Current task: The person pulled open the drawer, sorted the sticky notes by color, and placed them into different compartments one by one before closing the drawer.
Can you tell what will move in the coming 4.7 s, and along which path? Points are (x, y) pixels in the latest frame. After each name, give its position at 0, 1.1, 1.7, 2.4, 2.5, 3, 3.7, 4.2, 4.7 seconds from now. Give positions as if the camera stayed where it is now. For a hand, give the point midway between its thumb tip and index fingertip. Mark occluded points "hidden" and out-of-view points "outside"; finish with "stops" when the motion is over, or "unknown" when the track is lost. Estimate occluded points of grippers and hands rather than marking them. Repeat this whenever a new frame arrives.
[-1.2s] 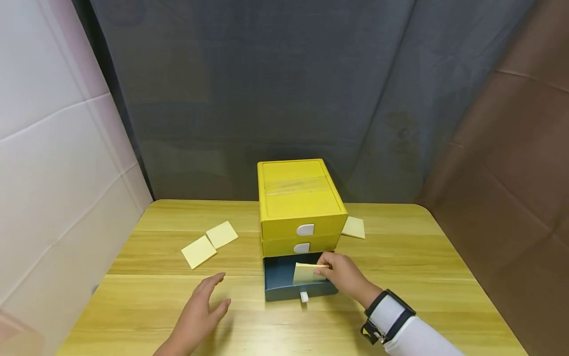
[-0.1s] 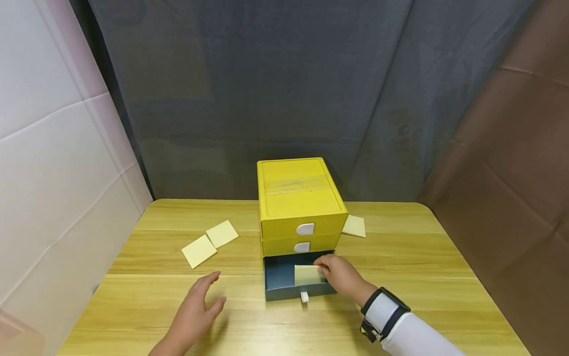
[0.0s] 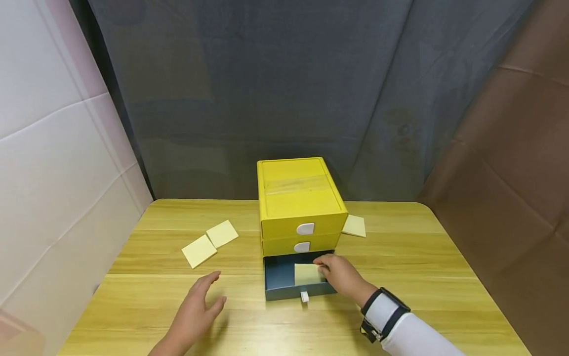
left hand: (230, 285) (207, 273) (196, 264) (200, 257) (200, 256) (202, 255) (199, 257) (198, 254) (202, 252)
right hand: (322, 269) (332, 267) (359, 265) (373, 270) (373, 272) (370, 275) stops

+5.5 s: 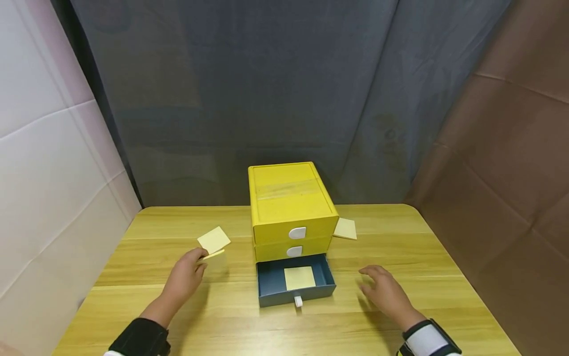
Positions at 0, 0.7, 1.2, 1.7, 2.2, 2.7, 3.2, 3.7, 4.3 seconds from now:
yellow sticky note pad: (212, 256) (257, 263) (280, 268) (283, 276) (286, 282) (285, 282) (284, 281) (283, 279) (278, 279)
left hand: (213, 263) (255, 267) (279, 269) (284, 272) (286, 281) (286, 281) (286, 280) (285, 279) (282, 276)
right hand: (366, 280) (368, 280) (369, 280) (367, 280) (366, 280) (364, 280) (364, 280) (363, 277) (362, 269)

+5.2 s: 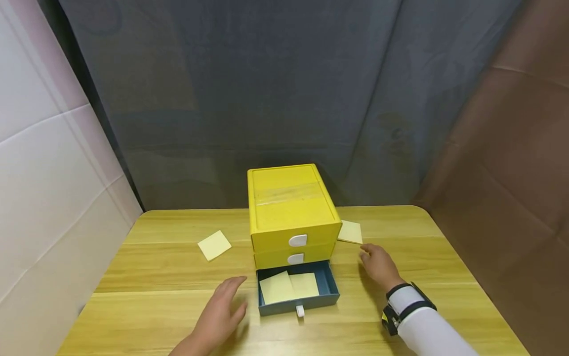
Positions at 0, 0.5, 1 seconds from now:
right hand: (368, 250) (368, 238) (366, 234)

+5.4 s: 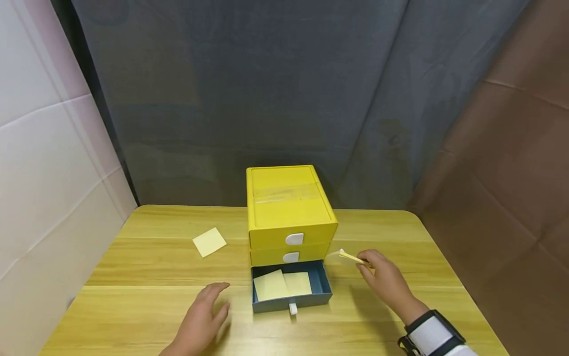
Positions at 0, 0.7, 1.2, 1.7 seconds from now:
yellow sticky note pad: (351, 257) (324, 267) (307, 276) (298, 283)
right hand: (364, 265) (341, 272) (323, 275) (311, 281)

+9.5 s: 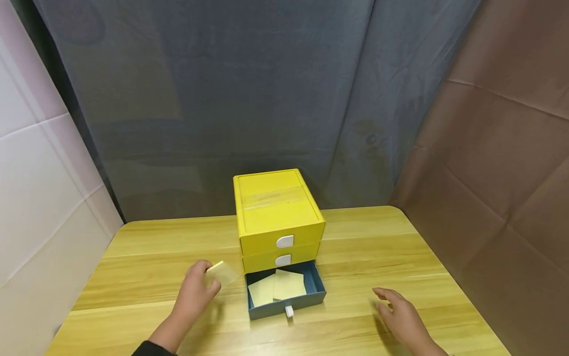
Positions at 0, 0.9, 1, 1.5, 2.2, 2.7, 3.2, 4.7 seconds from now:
yellow sticky note pad: (221, 274) (272, 281) (274, 281) (278, 286) (276, 285) (277, 285) (277, 285) (272, 288)
left hand: (221, 278) (271, 280) (273, 281) (278, 287) (277, 285) (279, 282) (278, 280) (240, 271)
right hand: (382, 299) (382, 302) (381, 302) (382, 302) (382, 303) (383, 304) (384, 305) (368, 309)

